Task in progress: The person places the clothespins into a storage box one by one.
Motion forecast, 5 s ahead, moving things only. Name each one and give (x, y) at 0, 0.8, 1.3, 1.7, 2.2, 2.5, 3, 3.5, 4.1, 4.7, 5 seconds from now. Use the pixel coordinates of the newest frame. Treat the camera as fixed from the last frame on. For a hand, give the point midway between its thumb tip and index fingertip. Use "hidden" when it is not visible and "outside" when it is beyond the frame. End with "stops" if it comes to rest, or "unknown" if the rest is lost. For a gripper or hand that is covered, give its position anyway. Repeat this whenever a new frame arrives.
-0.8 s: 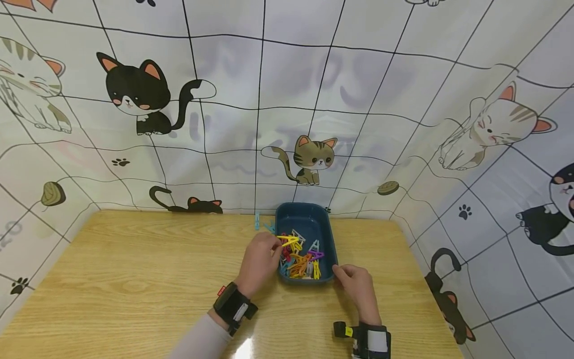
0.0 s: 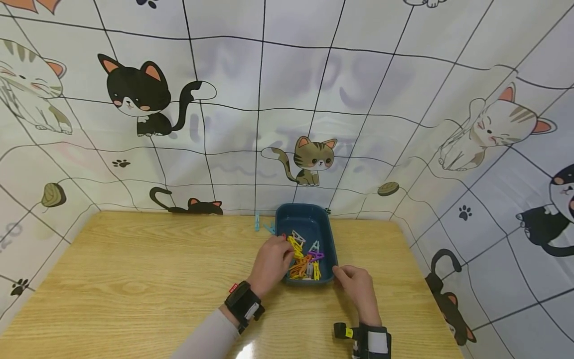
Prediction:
left hand: (297, 253) (274, 234) (266, 220) (264, 213) (263, 213) (261, 215) (261, 217) (255, 219) (251, 221) (245, 229) (249, 236)

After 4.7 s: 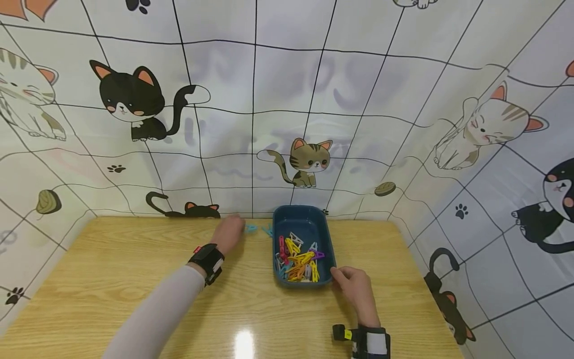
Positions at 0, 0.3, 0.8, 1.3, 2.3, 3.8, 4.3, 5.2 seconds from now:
light blue clothespin: (251, 228) (252, 230) (258, 236) (275, 242) (301, 255) (296, 252) stops
left hand: (242, 232) (246, 239) (254, 247) (270, 253) (297, 254) (268, 225) stops

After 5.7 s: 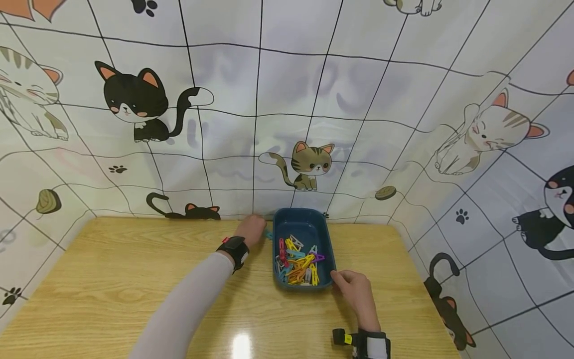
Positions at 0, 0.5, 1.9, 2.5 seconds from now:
light blue clothespin: (268, 234) (261, 233) (293, 245) (297, 256)
left hand: (265, 229) (254, 233) (287, 250) (293, 255)

